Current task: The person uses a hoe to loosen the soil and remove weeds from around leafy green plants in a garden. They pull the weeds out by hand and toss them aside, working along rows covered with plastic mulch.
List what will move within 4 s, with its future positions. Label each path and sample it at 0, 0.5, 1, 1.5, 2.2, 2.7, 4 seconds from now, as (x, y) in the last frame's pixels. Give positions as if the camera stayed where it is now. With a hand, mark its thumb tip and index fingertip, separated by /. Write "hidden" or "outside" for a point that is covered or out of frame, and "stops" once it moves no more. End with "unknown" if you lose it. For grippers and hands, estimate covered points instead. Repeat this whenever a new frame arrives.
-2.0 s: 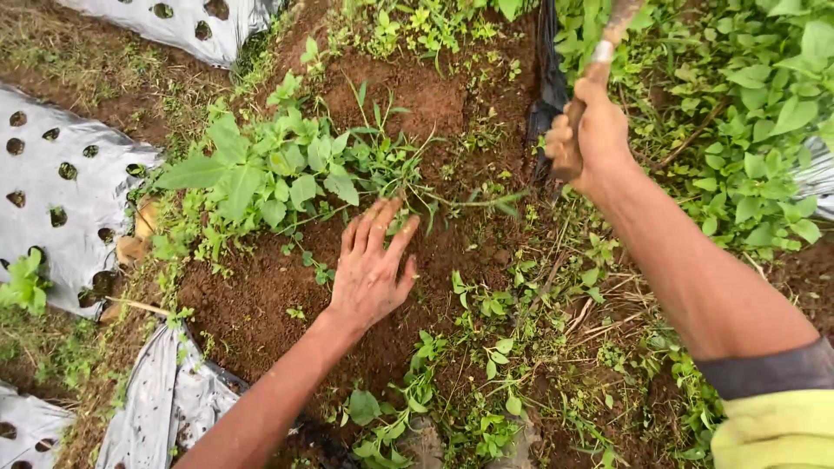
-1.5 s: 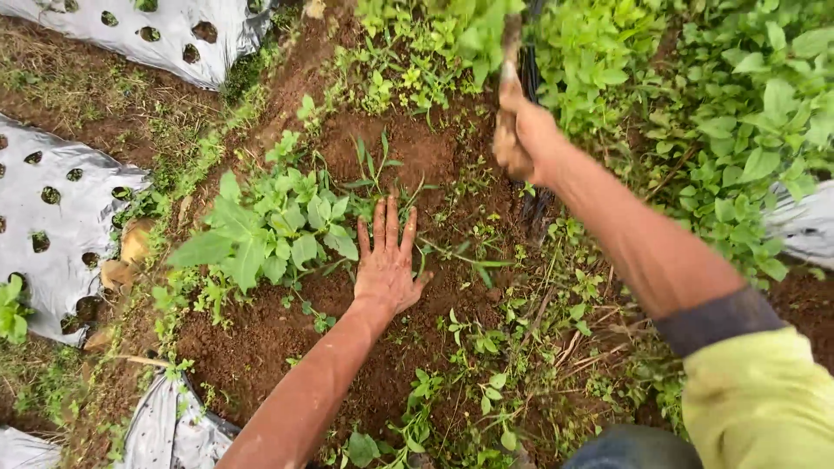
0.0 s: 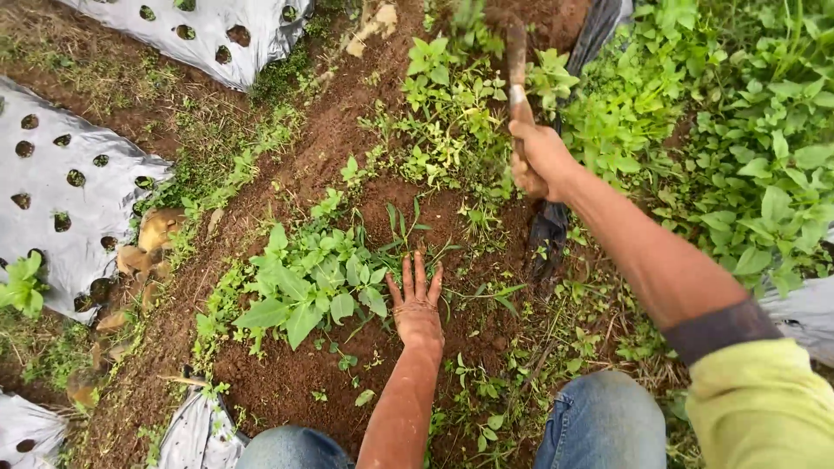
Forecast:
curved sickle hoe with wooden handle: (517, 91) (529, 89) (557, 178) (527, 187) (526, 241) (489, 161) (539, 232)
right hand: (512, 121)/(513, 142) (521, 121)/(522, 134) (558, 223)/(546, 236) (532, 231)/(530, 246) (539, 289)/(530, 292) (502, 198)/(499, 207) (544, 273)/(541, 290)

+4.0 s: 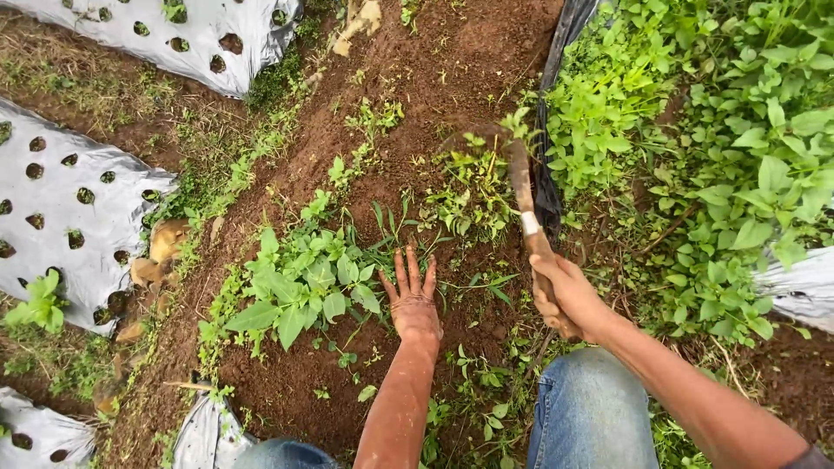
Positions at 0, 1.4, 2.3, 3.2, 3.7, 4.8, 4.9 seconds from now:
curved sickle hoe with wooden handle: (528, 219) (517, 198) (536, 210) (684, 349) (459, 275) (369, 302) (366, 288)
tuft of narrow-leaved grass: (409, 248) (409, 248) (409, 248) (496, 360) (470, 386) stops
left hand: (430, 316)/(431, 258) (436, 319)/(432, 257) (443, 322)/(433, 258) (468, 376)/(492, 359) (333, 346)/(332, 333) (296, 276)/(293, 276) (293, 283)/(290, 281)
right hand: (535, 260)/(533, 277) (533, 240)/(530, 254) (543, 248)/(543, 271) (688, 404)/(687, 388) (457, 301)/(452, 312) (382, 320)/(391, 331) (375, 309)/(384, 317)

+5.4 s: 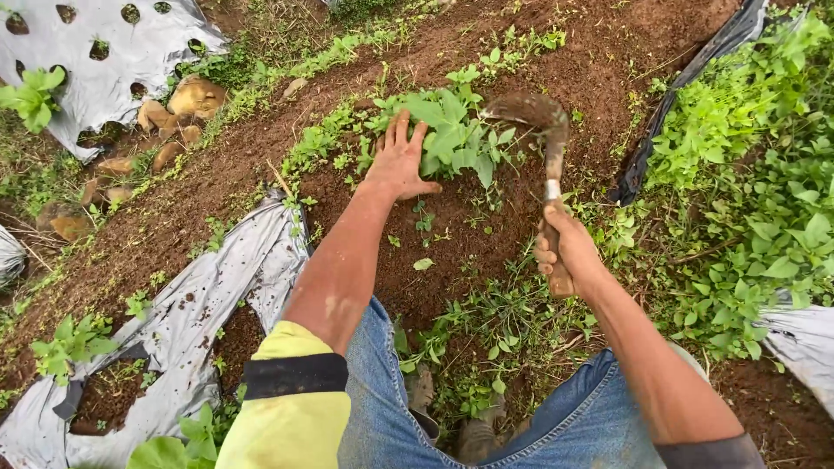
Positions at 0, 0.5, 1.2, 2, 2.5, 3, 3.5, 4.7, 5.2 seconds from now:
curved sickle hoe with wooden handle: (553, 186) (560, 207) (559, 202) (557, 205) (553, 205) (548, 205) (578, 206) (682, 221) (695, 233)
bunch of leafy green weeds: (420, 117) (447, 119) (371, 103) (309, 124) (356, 119) (387, 152) (486, 232) (588, 114) (488, 251)
left hand: (439, 191)/(423, 124) (454, 134)/(465, 96) (385, 131)/(380, 130) (314, 160)/(298, 144) (349, 147)/(336, 127) (381, 171)/(378, 167) (451, 218)/(484, 212) (531, 127)/(535, 97) (429, 244)/(459, 240)
right hand: (545, 211)/(539, 224) (549, 228)/(544, 243) (550, 220)/(539, 237) (548, 223)/(537, 241) (544, 225)/(536, 242) (537, 225)/(530, 241) (570, 223)/(557, 236) (677, 244)/(650, 256) (692, 262)/(669, 269)

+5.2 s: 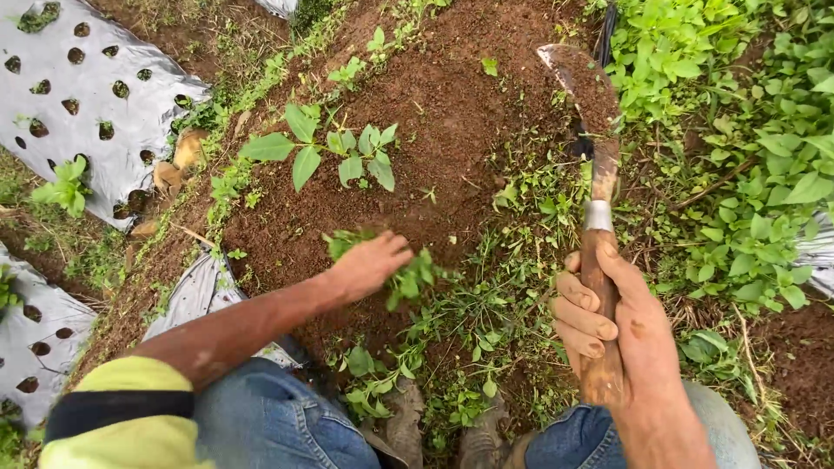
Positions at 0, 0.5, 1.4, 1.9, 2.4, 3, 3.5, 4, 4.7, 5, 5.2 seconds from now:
curved sickle hoe with wooden handle: (599, 212) (594, 244) (608, 251) (670, 272) (705, 284) (677, 291) (699, 255) (776, 198) outside outside outside
bunch of leafy green weeds: (397, 271) (322, 62) (317, 183) (518, 304) (580, 353) hidden hidden hidden hidden hidden hidden
left hand: (377, 260)/(409, 248) (348, 94)/(329, 76) (324, 196)/(321, 175) (478, 305)/(473, 273) (381, 123)/(373, 138) (445, 168)/(440, 164) (497, 261)/(501, 225) (556, 205)/(575, 178) (556, 236)/(561, 221) (587, 244)/(589, 233) (662, 278)/(668, 274)
right hand: (602, 251)/(577, 264) (612, 291)/(573, 305) (617, 302)/(581, 313) (675, 328)/(630, 339) (709, 347)/(661, 359) (667, 355)/(635, 365) (670, 309)/(640, 311) (752, 216)/(723, 203) outside outside outside

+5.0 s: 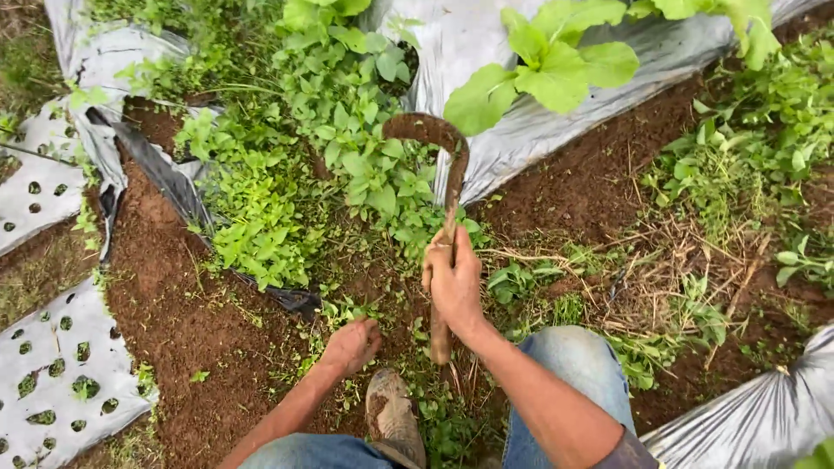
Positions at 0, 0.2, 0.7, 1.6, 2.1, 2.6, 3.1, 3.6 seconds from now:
curved sickle hoe with wooden handle: (447, 234) (505, 242) (519, 287) (502, 293) (520, 313) (518, 309) (509, 316) (505, 319)
left hand: (379, 344)/(376, 333) (424, 307)/(425, 298) (439, 254)/(452, 246) (445, 253)/(457, 241) (440, 230)/(450, 220) (442, 248)/(450, 244) (469, 234)/(495, 216) (474, 232)/(477, 228)
right hand: (435, 247)/(430, 246) (493, 245)/(486, 248) (516, 279)/(505, 290) (498, 294)/(488, 308) (515, 309)/(501, 323) (512, 306)/(501, 322) (503, 313)/(496, 325) (494, 320)/(495, 314)

